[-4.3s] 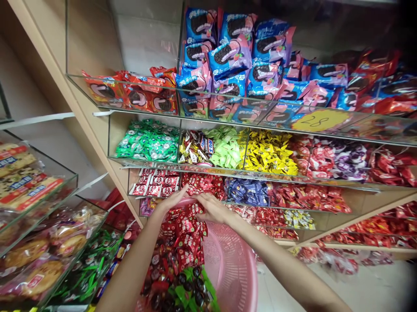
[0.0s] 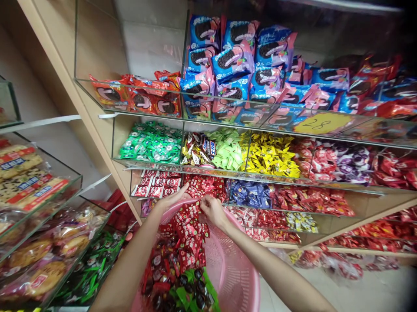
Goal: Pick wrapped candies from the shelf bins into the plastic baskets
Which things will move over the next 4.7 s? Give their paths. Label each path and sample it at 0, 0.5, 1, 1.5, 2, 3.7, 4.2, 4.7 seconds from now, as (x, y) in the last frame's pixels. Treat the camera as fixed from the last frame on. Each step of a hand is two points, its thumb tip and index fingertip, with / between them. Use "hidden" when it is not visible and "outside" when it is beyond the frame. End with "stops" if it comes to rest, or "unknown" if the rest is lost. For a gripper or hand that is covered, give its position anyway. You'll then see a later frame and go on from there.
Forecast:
red patterned candy packet: (195, 208) (198, 204) (191, 210) (187, 213) (187, 214) hidden hidden hidden
right hand: (203, 204)/(202, 208) (206, 199)/(205, 204) (199, 204)/(198, 209) (191, 207)/(194, 210) (198, 233)/(196, 219) (207, 190)/(205, 188) unknown

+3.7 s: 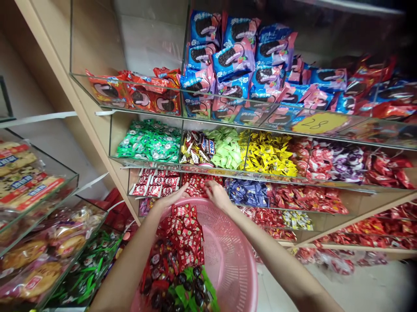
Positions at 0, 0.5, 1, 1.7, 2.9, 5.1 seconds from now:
red patterned candy packet: hidden hidden (209, 191) (210, 185) (202, 214) hidden

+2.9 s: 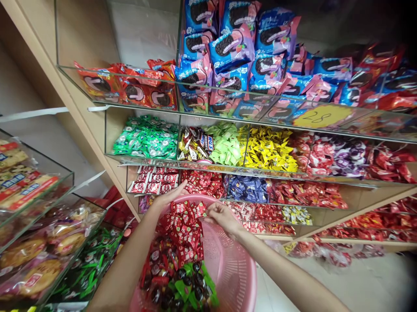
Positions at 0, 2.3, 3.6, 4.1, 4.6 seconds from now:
pink plastic basket: (197, 261) (201, 254) (285, 249) (312, 247) (298, 244)
right hand: (205, 212)/(210, 212) (242, 247)/(235, 242) (339, 267)/(332, 257) (364, 266)/(342, 240) (350, 256)/(330, 232)

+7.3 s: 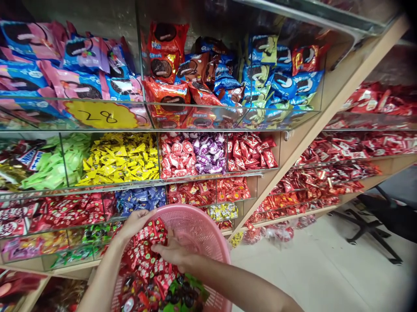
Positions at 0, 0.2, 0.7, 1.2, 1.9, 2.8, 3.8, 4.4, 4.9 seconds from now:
orange-red candy packet: hidden hidden hidden (237, 197) (235, 196) (217, 201) (207, 209) (204, 212) (202, 214)
right hand: (152, 247)/(164, 228) (147, 251)/(167, 227) (155, 241)/(164, 225) (237, 197)/(236, 199) (241, 191)/(238, 195) (228, 204)/(228, 206) (218, 211)/(216, 218) (217, 214)/(216, 221) (215, 216)/(213, 221)

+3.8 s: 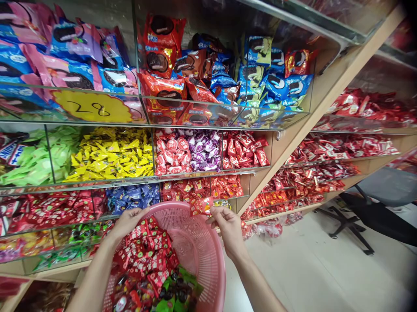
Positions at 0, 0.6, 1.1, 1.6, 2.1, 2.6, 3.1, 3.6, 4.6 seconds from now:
orange-red candy packet: (201, 206) (198, 210) (196, 211) (185, 230) (179, 229) (180, 229) (179, 229) (179, 231) hidden
right hand: (212, 208)/(210, 215) (211, 211)/(210, 218) (209, 213)/(207, 218) (186, 226)/(186, 233) (184, 221)/(181, 225) (189, 227)/(182, 226) (192, 231)/(184, 230) (193, 234)/(186, 231) unknown

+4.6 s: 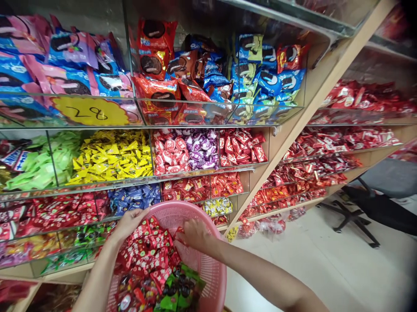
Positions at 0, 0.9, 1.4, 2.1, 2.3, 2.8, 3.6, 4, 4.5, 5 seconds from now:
pink plastic basket: (169, 262) (178, 272) (198, 272) (214, 259) (228, 250) (237, 243) (228, 245) (228, 247) stops
left hand: (151, 210)/(144, 221) (162, 210)/(156, 220) (188, 209)/(181, 216) (201, 201)/(194, 207) (208, 198)/(203, 199) (208, 202)/(203, 206) (204, 202)/(196, 203) stops

